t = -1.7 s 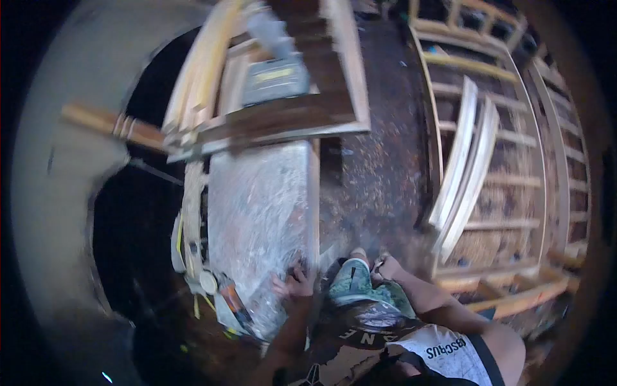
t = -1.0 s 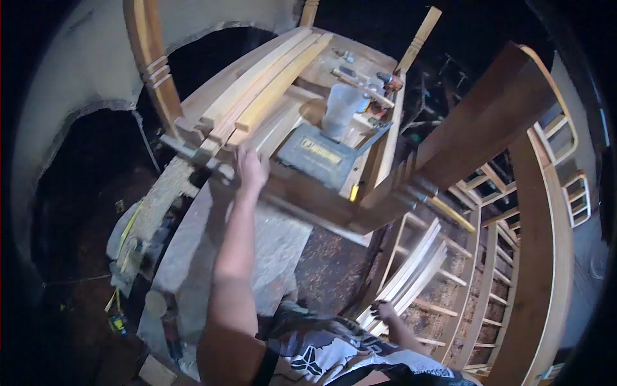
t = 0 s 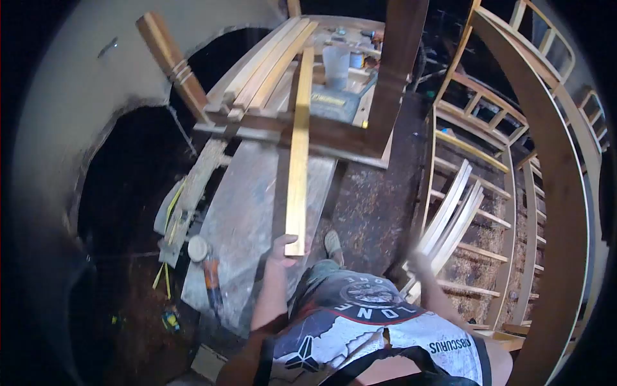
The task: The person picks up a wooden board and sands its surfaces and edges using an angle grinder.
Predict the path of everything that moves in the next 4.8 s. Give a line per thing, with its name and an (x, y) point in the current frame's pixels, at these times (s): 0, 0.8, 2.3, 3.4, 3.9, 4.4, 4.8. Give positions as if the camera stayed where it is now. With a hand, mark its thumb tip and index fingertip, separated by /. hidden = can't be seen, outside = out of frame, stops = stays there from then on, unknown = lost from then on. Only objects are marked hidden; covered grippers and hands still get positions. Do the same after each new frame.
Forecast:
long yellowish wooden board: (300, 147) (308, 207) (213, 338) (178, 273) (179, 301) (201, 302) (203, 299)
orange and black angle grinder: (210, 275) (210, 275) (210, 275) (213, 274) (241, 274) (284, 339) (291, 349)
left hand: (292, 237)/(305, 231) (325, 311)/(322, 301) (178, 373)/(209, 383) (191, 336)/(188, 331) (182, 332)/(177, 331) (199, 314)/(196, 308) (197, 309)/(193, 307)
right hand: (410, 253)/(410, 255) (324, 266)/(308, 270) (221, 334)/(212, 320) (193, 295)/(202, 287) (220, 299)/(229, 295) (257, 353)/(263, 340) (271, 352)/(275, 341)

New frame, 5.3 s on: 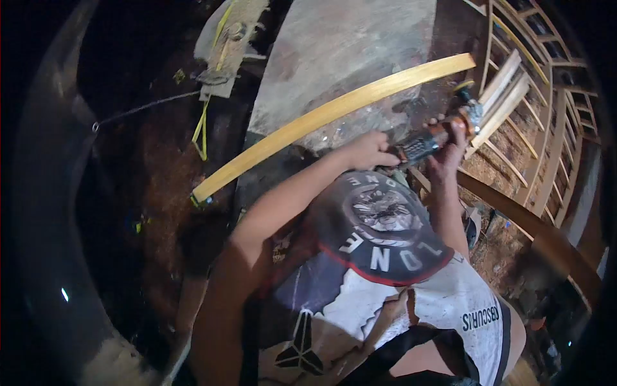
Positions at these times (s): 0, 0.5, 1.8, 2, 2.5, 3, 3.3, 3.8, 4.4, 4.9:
long yellowish wooden board: (325, 113) (369, 112) (324, 142) (324, 140) (311, 137) (316, 135) (312, 137) (310, 136) (331, 143) (331, 154)
orange and black angle grinder: (439, 135) (484, 120) (479, 126) (485, 128) (470, 132) (484, 123) (447, 137) (479, 127) (429, 134) (352, 203)
left hand: (396, 160)/(388, 160) (317, 147)/(295, 131) (240, 187)/(227, 192) (235, 188)/(224, 194) (234, 200)/(219, 207) (223, 205)/(210, 212) (224, 202)/(211, 209) (222, 189)/(208, 196) (251, 178)/(235, 195) (221, 212)/(215, 228)
right hand: (456, 123)/(447, 116) (462, 119)/(464, 118) (464, 127)/(468, 121) (462, 129)/(463, 122) (455, 126)/(458, 125) (466, 115)/(468, 119) (437, 138)/(440, 134) (462, 124)/(463, 123) (421, 142)/(422, 130) (362, 208)/(368, 183)

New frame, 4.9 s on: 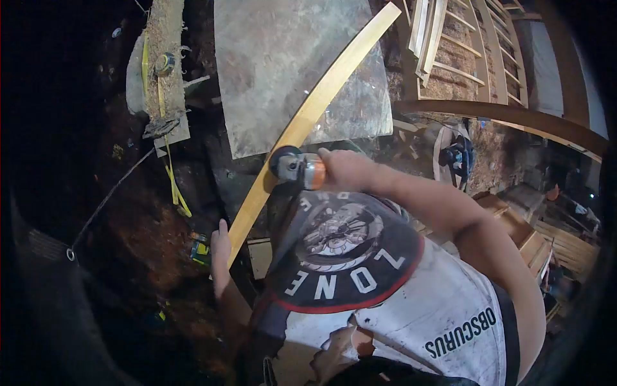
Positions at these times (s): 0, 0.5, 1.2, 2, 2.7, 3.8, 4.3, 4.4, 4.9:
long yellowish wooden board: (294, 133) (291, 133) (299, 102) (292, 92) (303, 96) (298, 86) (312, 82) (319, 77) (326, 73)
orange and black angle grinder: (321, 173) (364, 88) (366, 72) (448, 13) (391, 60) (385, 65) (377, 82) (368, 95) (317, 143)
left hand: (223, 219)/(225, 233) (220, 215)/(223, 225) (234, 179)/(235, 188) (213, 197)/(213, 200) (227, 172)/(230, 186) (203, 211)/(202, 212) (221, 179)/(231, 180) (224, 171)/(235, 172) (228, 167)/(248, 164)
right hand: (323, 179)/(323, 153) (350, 102)/(354, 92) (356, 83)/(362, 65) (431, 5)/(434, 10) (380, 62)/(384, 52) (371, 68)/(379, 57) (368, 88)/(373, 75) (358, 104)/(364, 88) (315, 157)/(323, 135)

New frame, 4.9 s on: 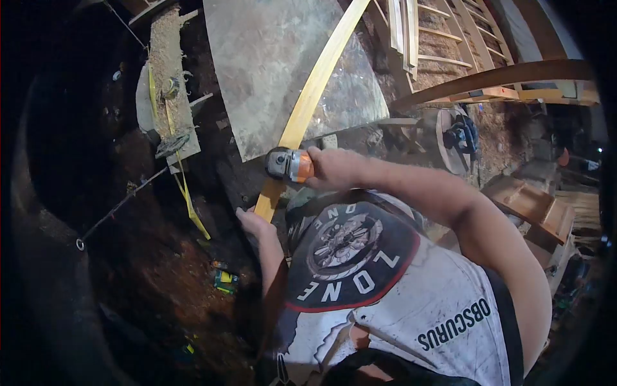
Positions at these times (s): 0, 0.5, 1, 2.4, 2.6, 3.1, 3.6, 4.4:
orange and black angle grinder: (310, 167) (355, 77) (351, 88) (316, 128) (332, 101) (327, 141) (305, 186) (354, 83)
left hand: (237, 207)/(255, 202) (236, 215)/(245, 216) (242, 187)/(254, 186) (244, 185)/(256, 184) (244, 187)/(255, 184) (244, 184)/(253, 188) (244, 181)/(257, 179) (250, 190)/(256, 194)
right hand: (311, 180)/(315, 158) (342, 84)/(343, 71) (341, 95)/(341, 84) (310, 144)/(308, 129) (322, 111)/(324, 98) (321, 153)/(325, 136) (309, 199)/(311, 176) (345, 95)/(347, 77)

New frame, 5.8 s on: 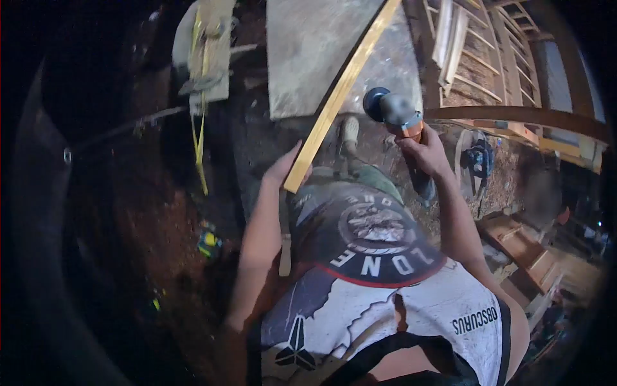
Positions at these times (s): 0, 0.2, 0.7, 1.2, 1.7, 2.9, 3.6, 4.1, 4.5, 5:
orange and black angle grinder: (410, 133) (371, 151) (332, 173) (374, 126) (392, 76) (341, 163) (345, 147) (382, 88) (383, 118) (331, 176)
left hand: (298, 142)/(309, 165) (291, 143)/(305, 158) (295, 147)/(309, 145) (300, 147)/(314, 151) (278, 165)/(292, 176) (288, 149)/(309, 144) (291, 142)/(306, 138) (290, 149)/(308, 151) (288, 144)/(308, 149) (298, 144)/(313, 145)
right hand: (400, 141)/(402, 128) (367, 165)/(367, 145) (337, 190)/(335, 165) (367, 144)/(364, 126) (382, 87)/(382, 78) (343, 180)/(343, 154) (344, 168)/(344, 142) (372, 99)/(372, 91) (378, 131)/(377, 114) (340, 187)/(337, 164)

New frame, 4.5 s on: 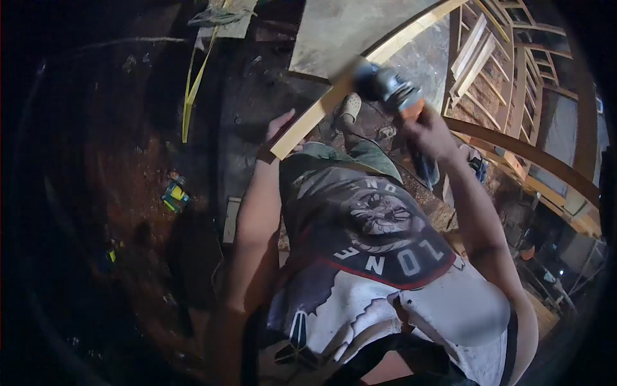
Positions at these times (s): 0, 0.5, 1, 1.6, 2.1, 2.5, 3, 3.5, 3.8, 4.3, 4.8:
long yellowish wooden board: (362, 66) (370, 67) (355, 85) (359, 80) (331, 104) (331, 97) (324, 106) (337, 102) (337, 96) (361, 87) (361, 87)
orange and black angle grinder: (410, 109) (338, 157) (394, 108) (406, 119) (398, 109) (447, 65) (420, 90) (367, 145) (416, 96) (468, 73) (445, 91)
left hand: (289, 110)/(311, 121) (304, 112)/(320, 117) (285, 137)/(304, 145) (316, 150)/(296, 139) (260, 205)/(253, 195) (250, 210)/(241, 199) (248, 204)/(242, 194) (267, 197)/(256, 189) (268, 200)/(251, 194) (289, 177)/(270, 166) (274, 175)/(265, 166)
right hand: (402, 121)/(403, 104) (346, 172)/(348, 145) (387, 124)/(387, 103) (399, 128)/(401, 112) (394, 128)/(396, 108) (435, 69)/(434, 59) (411, 97)/(412, 84) (369, 161)/(377, 139) (407, 113)/(409, 93) (457, 70)/(456, 64) (435, 97)/(437, 89)

